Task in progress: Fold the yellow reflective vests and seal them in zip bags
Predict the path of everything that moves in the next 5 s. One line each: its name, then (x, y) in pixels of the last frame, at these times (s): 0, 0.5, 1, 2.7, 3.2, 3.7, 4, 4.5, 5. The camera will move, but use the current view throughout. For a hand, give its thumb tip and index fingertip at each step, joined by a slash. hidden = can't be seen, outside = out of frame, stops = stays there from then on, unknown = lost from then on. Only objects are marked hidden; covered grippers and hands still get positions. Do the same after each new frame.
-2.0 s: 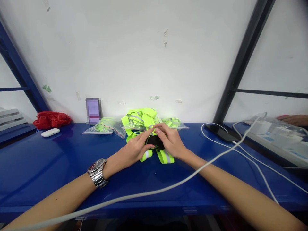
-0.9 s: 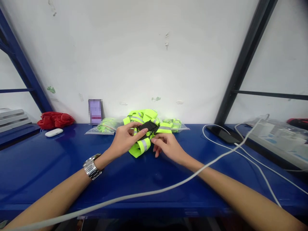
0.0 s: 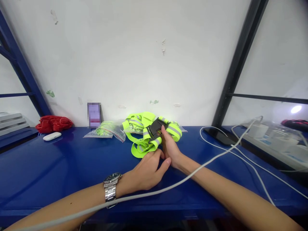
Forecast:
yellow reflective strap vest: (149, 132) (151, 128) (150, 129) (145, 137) (143, 138) (142, 138) (142, 138) (141, 137) (139, 137)
left hand: (169, 162)/(167, 161) (152, 124)/(155, 123) (148, 122)/(148, 120) (154, 157)/(150, 161) (154, 155)/(146, 161) (150, 160)/(148, 161) stops

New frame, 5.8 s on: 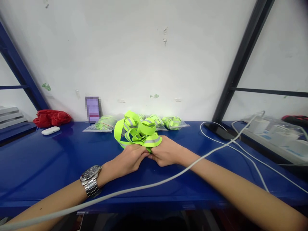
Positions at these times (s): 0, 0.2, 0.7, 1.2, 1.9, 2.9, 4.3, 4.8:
yellow reflective strap vest: (139, 132) (137, 132) (136, 133) (136, 135) (136, 134) (137, 140) (135, 137) (138, 137)
left hand: (147, 155)/(149, 156) (149, 157)/(154, 145) (143, 156)/(145, 141) (142, 155)/(145, 143) (139, 151)/(144, 144) (136, 148)/(135, 154) (130, 145)/(135, 143) (137, 144)/(137, 145)
right hand: (150, 155)/(153, 154) (152, 155)/(156, 154) (150, 157)/(152, 149) (150, 156)/(145, 140) (150, 154)/(146, 147) (144, 145)/(154, 148) (141, 151)/(143, 147) (148, 152)/(150, 142)

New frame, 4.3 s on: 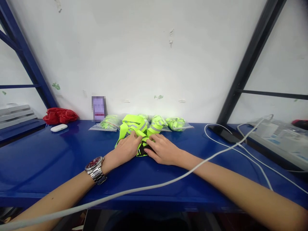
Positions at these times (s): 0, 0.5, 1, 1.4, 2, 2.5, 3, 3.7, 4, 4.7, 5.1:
yellow reflective strap vest: (140, 137) (143, 136) (145, 135) (146, 138) (145, 138) (144, 139) (144, 139) (143, 138) (142, 137) (143, 146) (142, 143)
left hand: (135, 144)/(139, 142) (142, 143)/(142, 144) (149, 146)/(149, 141) (153, 143)/(152, 135) (146, 147)/(151, 142) (148, 149)/(147, 149) (151, 145)/(142, 148) (151, 158)/(149, 148) (148, 151)/(145, 147) (145, 141)/(148, 140) (145, 139)/(142, 145)
right hand: (146, 150)/(148, 147) (152, 151)/(154, 142) (156, 145)/(159, 141) (158, 144)/(162, 141) (161, 148)/(156, 148) (157, 150)/(154, 143) (155, 146)/(155, 143) (154, 160)/(156, 146) (155, 149)/(158, 146) (155, 141)/(157, 142) (150, 157)/(151, 145)

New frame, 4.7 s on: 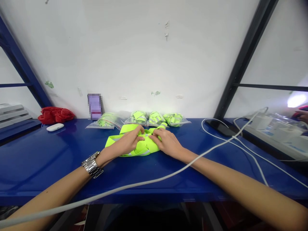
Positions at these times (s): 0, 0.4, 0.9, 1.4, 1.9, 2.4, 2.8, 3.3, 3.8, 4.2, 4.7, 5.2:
yellow reflective strap vest: (140, 141) (139, 139) (142, 138) (140, 137) (142, 136) (147, 145) (145, 142) (147, 141) (149, 146) (147, 142) (145, 142) (148, 141)
left hand: (141, 137)/(144, 135) (141, 135)/(139, 141) (143, 157)/(148, 140) (141, 153)/(144, 140) (139, 150)/(143, 142) (143, 144)/(143, 143) (142, 140)/(141, 135) (148, 154)/(147, 134) (145, 139)/(138, 145) (144, 133)/(143, 134) (143, 133)/(144, 135) (151, 150)/(151, 139)
right hand: (151, 137)/(154, 138) (146, 152)/(147, 141) (149, 154)/(147, 142) (148, 148)/(150, 144) (148, 151)/(149, 144) (148, 143)/(154, 148) (148, 141)/(149, 135) (152, 152)/(152, 141) (152, 136)/(157, 143) (153, 132)/(153, 132) (145, 139)/(150, 134) (147, 136)/(151, 136)

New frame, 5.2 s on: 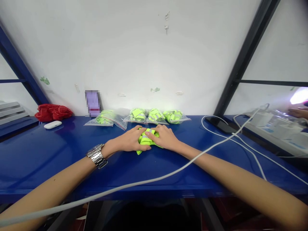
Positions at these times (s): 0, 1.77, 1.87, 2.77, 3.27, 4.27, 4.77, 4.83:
yellow reflective strap vest: (147, 139) (160, 121) (161, 121) (170, 115) (160, 120) (163, 120) (159, 125) (159, 125)
right hand: (146, 134)/(150, 133) (151, 120)/(149, 117) (152, 119)/(151, 117) (164, 111)/(166, 109) (149, 125)/(155, 114) (154, 124)/(158, 111) (160, 120)/(155, 119) (160, 121)/(154, 120)

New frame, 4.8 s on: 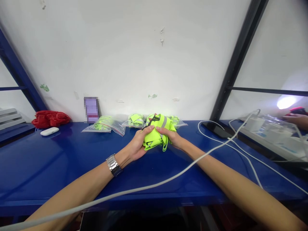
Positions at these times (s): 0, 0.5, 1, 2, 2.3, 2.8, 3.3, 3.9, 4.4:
yellow reflective strap vest: (156, 132) (156, 132) (154, 132) (154, 129) (152, 129) (153, 128) (150, 128) stops
left hand: (155, 126)/(159, 126) (158, 128)/(162, 130) (160, 132)/(162, 126) (162, 131)/(159, 121) (160, 132)/(156, 121) (158, 131)/(155, 123) (158, 130)/(156, 124) (156, 128)/(153, 121) (155, 126)/(153, 123)
right hand: (156, 128)/(151, 127) (157, 128)/(153, 122) (156, 124)/(154, 124) (155, 122)/(154, 117) (157, 119)/(151, 117) (165, 120)/(151, 120) (159, 121)/(149, 118) (157, 122)/(149, 121) (154, 127)/(149, 123)

